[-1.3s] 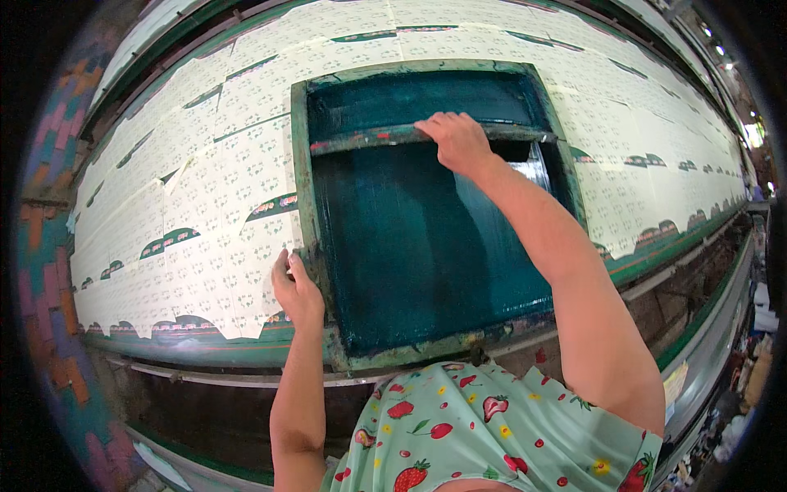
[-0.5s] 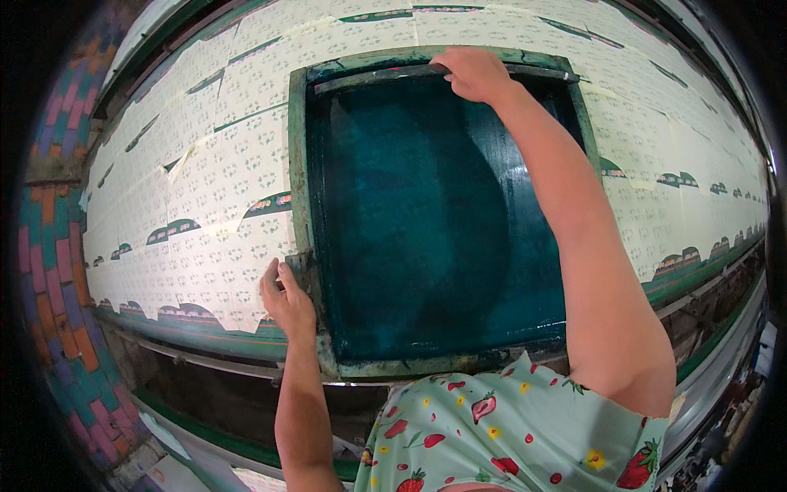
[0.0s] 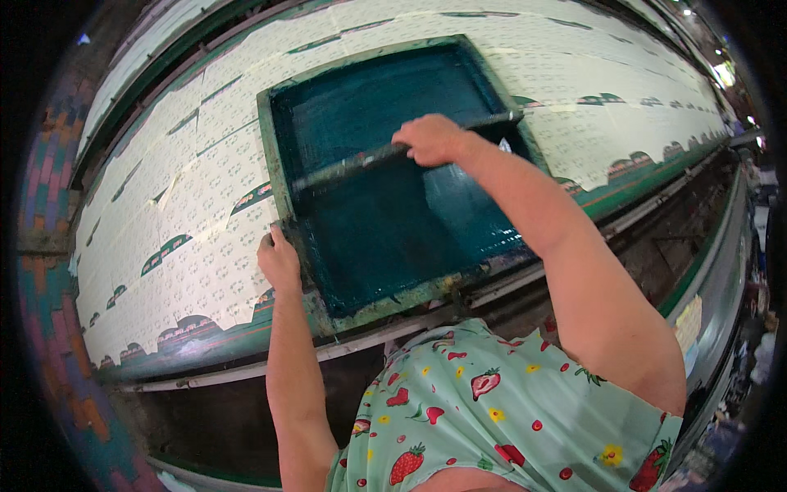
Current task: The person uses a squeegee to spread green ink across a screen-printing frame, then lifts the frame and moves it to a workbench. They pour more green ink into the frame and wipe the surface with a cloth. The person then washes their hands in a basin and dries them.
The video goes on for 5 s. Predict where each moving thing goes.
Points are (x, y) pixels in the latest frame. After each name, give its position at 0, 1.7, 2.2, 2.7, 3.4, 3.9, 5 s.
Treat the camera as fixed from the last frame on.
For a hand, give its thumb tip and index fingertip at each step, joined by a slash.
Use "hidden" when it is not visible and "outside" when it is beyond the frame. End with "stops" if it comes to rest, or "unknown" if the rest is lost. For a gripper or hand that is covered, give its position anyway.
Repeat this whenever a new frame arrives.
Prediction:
green screen-printing frame: (396, 172) (424, 155) (440, 145) (562, 112) (626, 109) (635, 109) (597, 120)
paint-stained squeegee: (408, 148) (612, 195) stops
left hand: (274, 226)/(277, 234) (258, 243)/(258, 254) (248, 234)/(262, 248) (363, 130)/(382, 145) (561, 123)/(559, 132) (575, 118)/(572, 128) (567, 122)/(564, 135)
right hand: (413, 153)/(401, 147) (564, 156)/(546, 149) (585, 136)/(556, 124) (640, 108)/(620, 98) (669, 123)/(657, 118) (673, 122)/(661, 116) (662, 167)/(660, 155)

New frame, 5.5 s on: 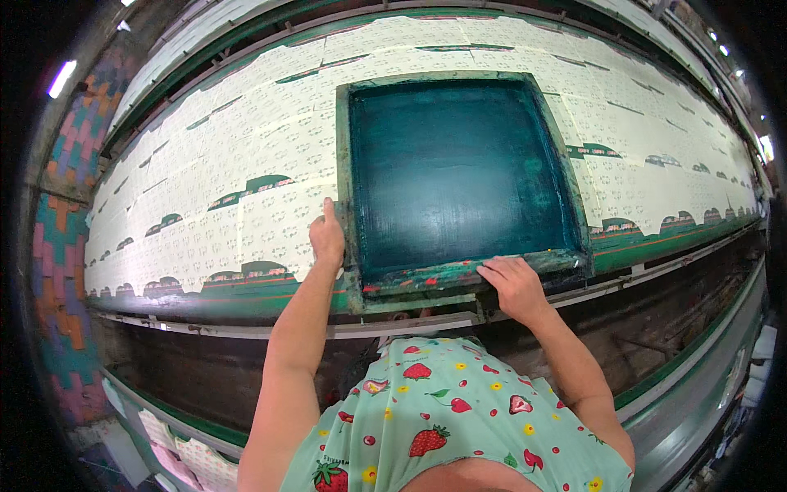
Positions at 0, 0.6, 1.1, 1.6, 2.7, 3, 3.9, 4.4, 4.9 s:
green screen-printing frame: (457, 182) (446, 191) (448, 186) (446, 177) (448, 185) (455, 191) (449, 182) (474, 177) (483, 176)
paint-stained squeegee: (473, 271) (482, 277) (468, 195) (441, 105) (457, 156) (472, 223) (499, 274) stops
left hand: (325, 200)/(332, 221) (334, 195)/(338, 206) (331, 201)/(335, 208) (319, 214)/(321, 220) (321, 212)/(323, 220) (325, 205)/(327, 212) (309, 208)/(304, 218) (306, 214)/(301, 225) (305, 218)/(302, 226)
right hand: (494, 284)/(481, 270) (485, 284)/(468, 270) (470, 197)/(454, 184) (442, 104)/(429, 95) (459, 159)/(451, 152) (473, 229)/(466, 220) (544, 242)/(545, 221) (580, 190)/(574, 177) (602, 182)/(581, 175)

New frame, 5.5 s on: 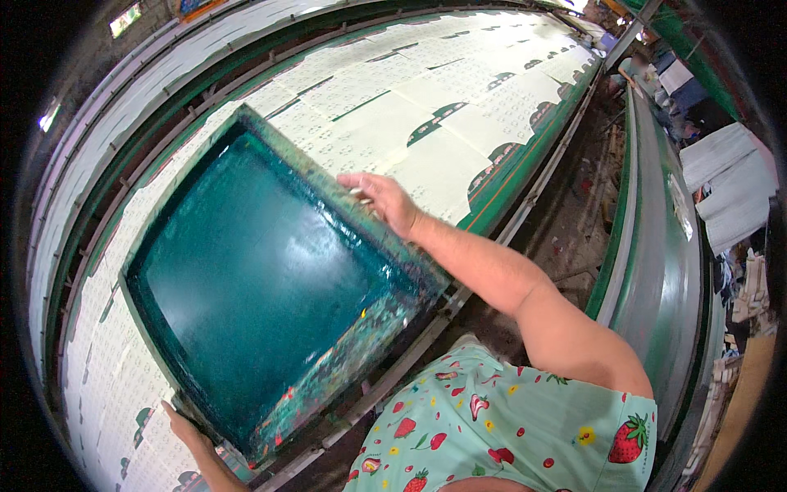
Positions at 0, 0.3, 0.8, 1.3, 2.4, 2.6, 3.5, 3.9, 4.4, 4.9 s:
green screen-printing frame: (268, 280) (358, 195) (435, 139) (447, 128) (438, 151) (444, 149) (434, 152) (429, 153) (428, 152) (437, 155)
paint-stained squeegee: (338, 367) (338, 367) (338, 367) (338, 367) (493, 183) (504, 188) (406, 117) (376, 98) (373, 96) (414, 121)
left hand: (162, 398)/(185, 396) (195, 325)/(221, 321) (324, 233)/(337, 242) (361, 216)/(366, 221) (371, 198)/(368, 221) (376, 192)/(366, 211) (374, 213)/(364, 227) (373, 223)/(364, 236) (376, 223)/(366, 234) (369, 212)/(362, 225)
right hand: (361, 174)/(340, 179) (438, 112)/(416, 118) (502, 98)/(485, 101) (512, 94)/(495, 98) (504, 179)/(492, 180) (510, 183)/(498, 184) (412, 118)/(397, 116) (384, 97)/(369, 96) (381, 96)/(370, 95) (421, 122)/(410, 121)

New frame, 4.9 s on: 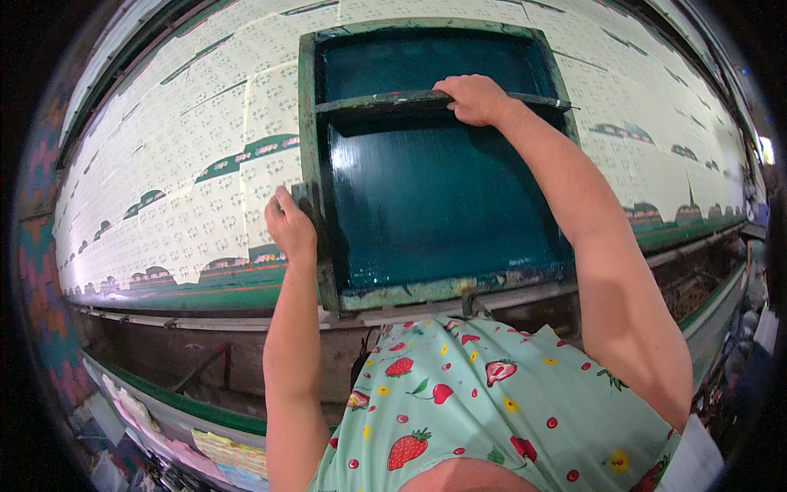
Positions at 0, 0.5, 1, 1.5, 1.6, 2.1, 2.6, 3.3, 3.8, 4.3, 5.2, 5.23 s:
green screen-printing frame: (437, 160) (444, 168) (449, 148) (434, 147) (467, 148) (466, 151) (504, 142) (650, 147) (579, 111) (580, 114) (660, 151) (659, 151)
paint-stained squeegee: (445, 98) (461, 218) (464, 262) (472, 267) stops
left hand: (278, 189)/(282, 190) (276, 178)/(286, 180) (277, 178)/(275, 183) (267, 189)/(262, 198) (266, 190)/(261, 200) (267, 195)/(267, 204) (260, 172)/(277, 191) (547, 112)/(515, 129) (589, 114)/(532, 120) (594, 117)/(547, 124) (576, 124)/(564, 133) (574, 127)/(564, 135)
right hand: (452, 105)/(440, 95) (472, 231)/(458, 219) (453, 289)/(455, 261) (575, 184)/(581, 160) (580, 172)/(581, 150) (603, 166)/(588, 154) (633, 145)/(613, 130) (695, 168)/(677, 151) (688, 200)/(685, 194) (680, 207)/(677, 200) (697, 179)/(685, 173) (697, 179)/(685, 173)

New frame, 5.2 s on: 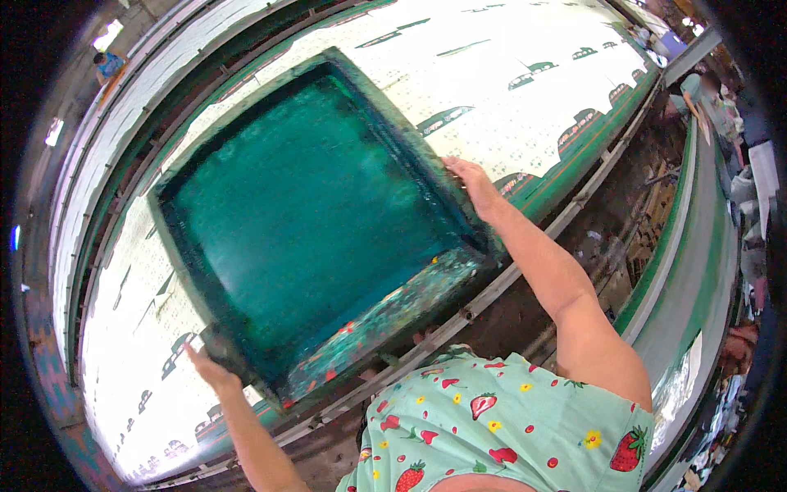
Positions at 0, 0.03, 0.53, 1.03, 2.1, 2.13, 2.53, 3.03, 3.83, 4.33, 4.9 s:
green screen-printing frame: (317, 224) (320, 222) (361, 202) (363, 213) (363, 236) (363, 235) (358, 225) (357, 216) (358, 219) (364, 225) (379, 221)
paint-stained squeegee: (384, 322) (384, 322) (384, 322) (384, 322) (428, 300) (428, 299) (367, 221) (309, 139) (314, 127) (369, 196) (429, 271)
left hand: (184, 345)/(209, 330) (190, 342)/(214, 327) (235, 319)/(252, 308) (253, 315)/(272, 310) (262, 295)/(277, 298) (262, 296)/(277, 298) (262, 302)/(276, 301) (263, 317)/(269, 316) (261, 322)/(268, 319) (255, 304)/(264, 306) (254, 298)/(264, 300)
right hand: (451, 157)/(436, 163) (456, 155)/(440, 161) (498, 140)/(482, 148) (472, 195)/(465, 175) (446, 285)/(423, 285) (444, 287)/(422, 287) (376, 214)/(357, 214) (313, 140)/(297, 140) (319, 124)/(305, 128) (375, 200)/(359, 200) (432, 288)/(417, 279)

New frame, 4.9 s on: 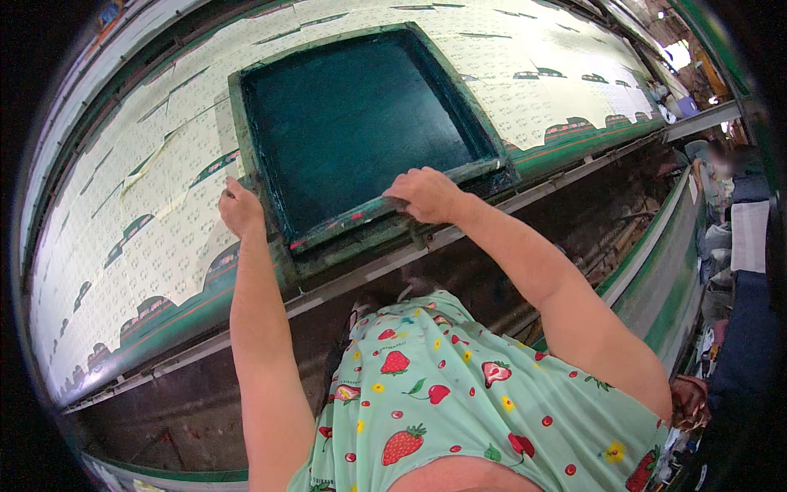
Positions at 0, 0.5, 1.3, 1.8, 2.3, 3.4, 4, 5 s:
green screen-printing frame: (366, 141) (361, 142) (369, 127) (383, 118) (474, 84) (572, 83) (542, 98) (560, 96)
paint-stained squeegee: (400, 200) (405, 207) (406, 229) (406, 229) (406, 229) (406, 229) (596, 138) (589, 134)
left hand: (227, 178)/(234, 191) (221, 193)/(220, 206) (217, 212)/(215, 226) (211, 211)/(220, 228) (279, 122)/(299, 130) (508, 86)/(501, 97) (502, 94)/(501, 104) (516, 86)/(502, 104)
right hand: (401, 209)/(388, 197) (436, 208)/(425, 192) (496, 114)/(485, 109) (511, 84)/(485, 79) (559, 67)/(540, 62) (615, 90)/(601, 86) (603, 149)/(600, 138) (593, 134)/(587, 128)

